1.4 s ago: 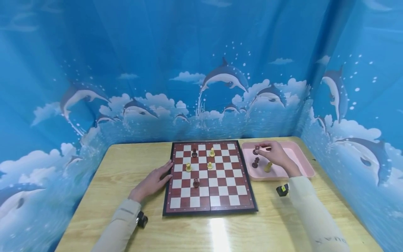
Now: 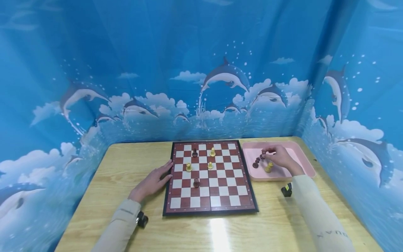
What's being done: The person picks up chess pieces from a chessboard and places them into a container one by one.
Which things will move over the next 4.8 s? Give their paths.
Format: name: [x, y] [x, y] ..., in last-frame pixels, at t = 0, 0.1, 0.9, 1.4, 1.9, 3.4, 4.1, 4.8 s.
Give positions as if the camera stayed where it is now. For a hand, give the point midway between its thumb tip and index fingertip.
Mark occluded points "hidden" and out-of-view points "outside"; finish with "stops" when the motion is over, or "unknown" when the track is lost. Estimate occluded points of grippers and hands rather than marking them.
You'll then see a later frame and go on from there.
right hand: [263, 154] [263, 154] [264, 152] [257, 151] [247, 149] [215, 150] [211, 151] [210, 148]

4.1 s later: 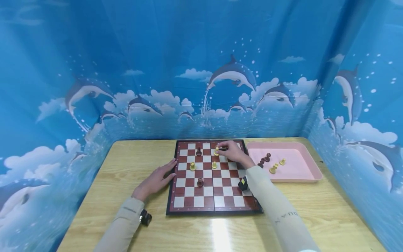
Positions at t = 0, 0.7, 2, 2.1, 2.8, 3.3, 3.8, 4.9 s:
yellow chess piece: [217, 152] [216, 150] [240, 150] [243, 151] [265, 153] [279, 157] [282, 155] [278, 156]
right hand: [215, 150] [214, 147] [239, 149] [241, 149] [264, 151] [277, 155] stops

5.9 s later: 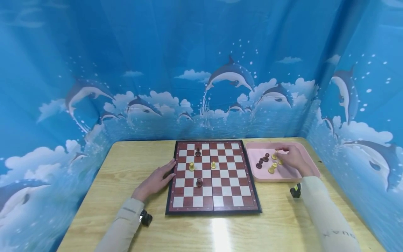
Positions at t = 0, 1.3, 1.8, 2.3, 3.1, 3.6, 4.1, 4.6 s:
dark brown chess piece: [199, 182] [199, 182] [199, 182] [199, 182] [199, 182] [197, 182] [197, 179] [205, 176]
right hand: [275, 151] [241, 156] [218, 169] [200, 180] [196, 183] [195, 181] [193, 179] [202, 177]

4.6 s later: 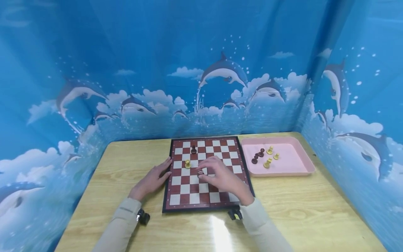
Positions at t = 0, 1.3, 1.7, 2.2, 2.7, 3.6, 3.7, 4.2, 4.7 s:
dark brown chess piece: [200, 174] [255, 169] [268, 166] [278, 165] stops
right hand: [197, 174] [254, 168] [267, 166] [278, 162] [276, 163] [277, 163] [277, 162] [274, 160] [249, 160]

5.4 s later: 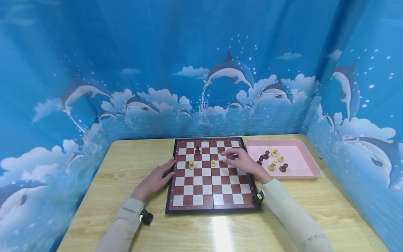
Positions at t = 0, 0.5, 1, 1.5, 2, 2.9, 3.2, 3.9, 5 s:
small yellow chess pawn: [213, 163] [213, 163] [213, 163] [212, 165] [211, 162] [216, 160] [217, 160] [225, 160] [246, 159]
right hand: [222, 157] [214, 160] [211, 163] [210, 164] [210, 161] [214, 159] [215, 159] [223, 158] [245, 157]

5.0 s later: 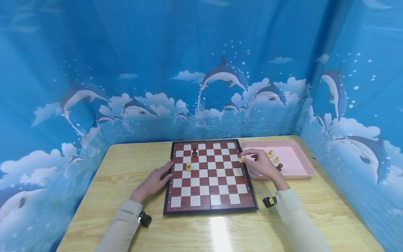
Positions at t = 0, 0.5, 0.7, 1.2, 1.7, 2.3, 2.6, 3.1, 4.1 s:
small yellow chess pawn: [241, 159] [251, 159] [255, 160] [266, 159] [275, 156] [282, 158] [285, 158] [287, 159] [286, 162]
right hand: [240, 158] [250, 158] [255, 158] [266, 157] [275, 155] [283, 155] [285, 156] [287, 157] [287, 160]

